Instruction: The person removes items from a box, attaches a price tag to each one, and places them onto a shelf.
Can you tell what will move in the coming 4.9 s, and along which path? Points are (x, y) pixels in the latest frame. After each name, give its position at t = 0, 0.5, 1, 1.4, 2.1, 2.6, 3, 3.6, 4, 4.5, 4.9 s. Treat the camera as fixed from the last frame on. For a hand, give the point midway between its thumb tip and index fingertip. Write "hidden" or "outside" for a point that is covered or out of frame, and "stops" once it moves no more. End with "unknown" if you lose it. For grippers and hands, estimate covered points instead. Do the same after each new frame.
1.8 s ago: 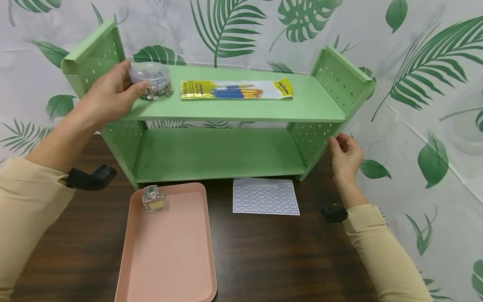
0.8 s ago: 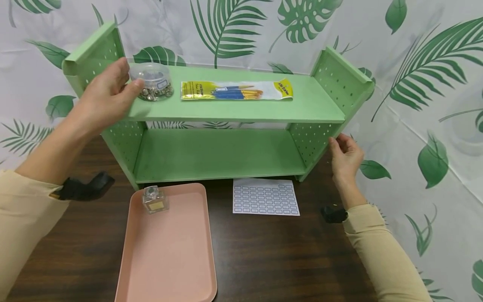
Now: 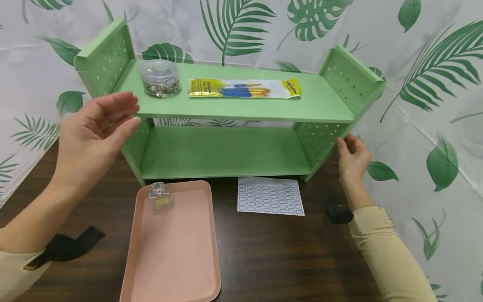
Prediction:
small glass perfume bottle: (161, 197) (161, 197) (161, 197) (161, 197) (161, 197) (161, 197) (161, 197) (161, 197) (159, 197) (163, 199) (183, 192)
left hand: (139, 110) (139, 173) (140, 192) (142, 197) stops
right hand: (341, 136) (340, 136) (341, 136) (340, 136) (345, 135) (325, 138) (220, 162) (169, 184) (158, 188) (161, 189) (186, 179)

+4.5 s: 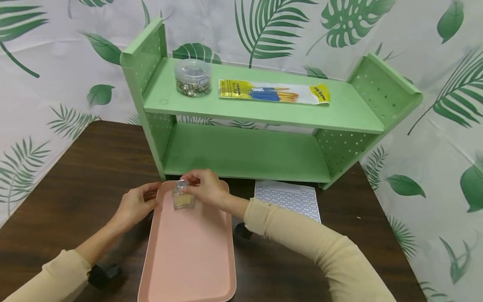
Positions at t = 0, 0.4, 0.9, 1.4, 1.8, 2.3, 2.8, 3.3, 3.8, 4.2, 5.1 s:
small glass perfume bottle: (183, 195) (203, 190) (261, 196) (283, 219) (286, 222) (286, 224) stops
right hand: (183, 186) (209, 178) (272, 188) (293, 210) (295, 214) (296, 218) (296, 220) (317, 194) (326, 191) (319, 197) (318, 196)

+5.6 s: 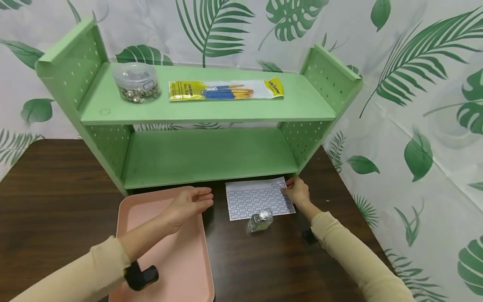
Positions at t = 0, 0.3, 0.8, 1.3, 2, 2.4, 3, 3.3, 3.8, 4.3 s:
white sheet of price labels: (259, 198) (259, 198) (261, 200) (259, 200) (253, 195) (244, 196) (242, 197) stops
left hand: (212, 195) (226, 192) (230, 194) (229, 199) (243, 174) (262, 178) stops
right hand: (287, 187) (288, 187) (288, 188) (289, 187) (286, 180) (278, 178) (275, 179) stops

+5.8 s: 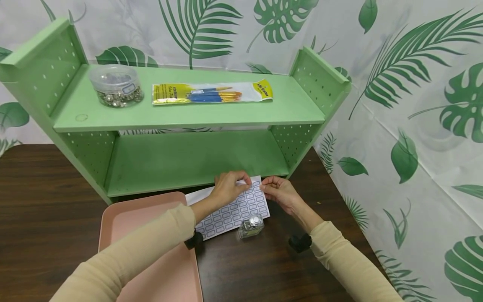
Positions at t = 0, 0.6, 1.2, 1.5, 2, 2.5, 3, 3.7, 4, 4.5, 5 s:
white sheet of price labels: (229, 209) (237, 208) (249, 202) stops
small price tag sticker: (248, 185) (251, 186) (237, 193) (236, 194) (245, 196) (248, 198) (251, 203) (253, 226) stops
left hand: (253, 186) (254, 185) (239, 192) (237, 194) (246, 196) (248, 198) (250, 203) (250, 225) (251, 232) (250, 231) (248, 228)
right hand: (264, 186) (270, 188) (280, 189) (281, 187) (253, 194) (255, 198) (258, 203) (262, 226) stops

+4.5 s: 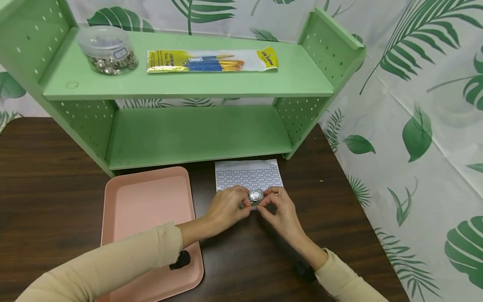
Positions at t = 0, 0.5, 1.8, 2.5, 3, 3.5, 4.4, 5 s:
left hand: (251, 209) (249, 206) (247, 203) (248, 201) stops
right hand: (262, 208) (261, 207) (259, 197) (260, 198) (260, 197) (276, 181) (318, 113) (315, 115)

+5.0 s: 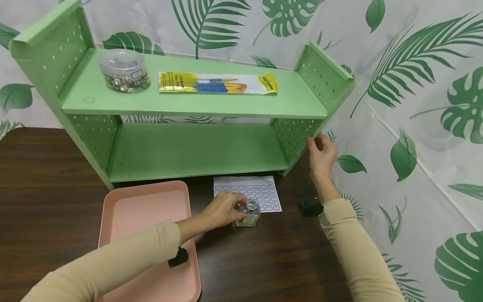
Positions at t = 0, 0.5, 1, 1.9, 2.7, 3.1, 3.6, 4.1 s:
small glass perfume bottle: (248, 214) (248, 214) (247, 214) (231, 180) (204, 154) (200, 152) stops
left hand: (249, 211) (250, 211) (248, 210) (227, 179) (203, 151) (200, 148) stops

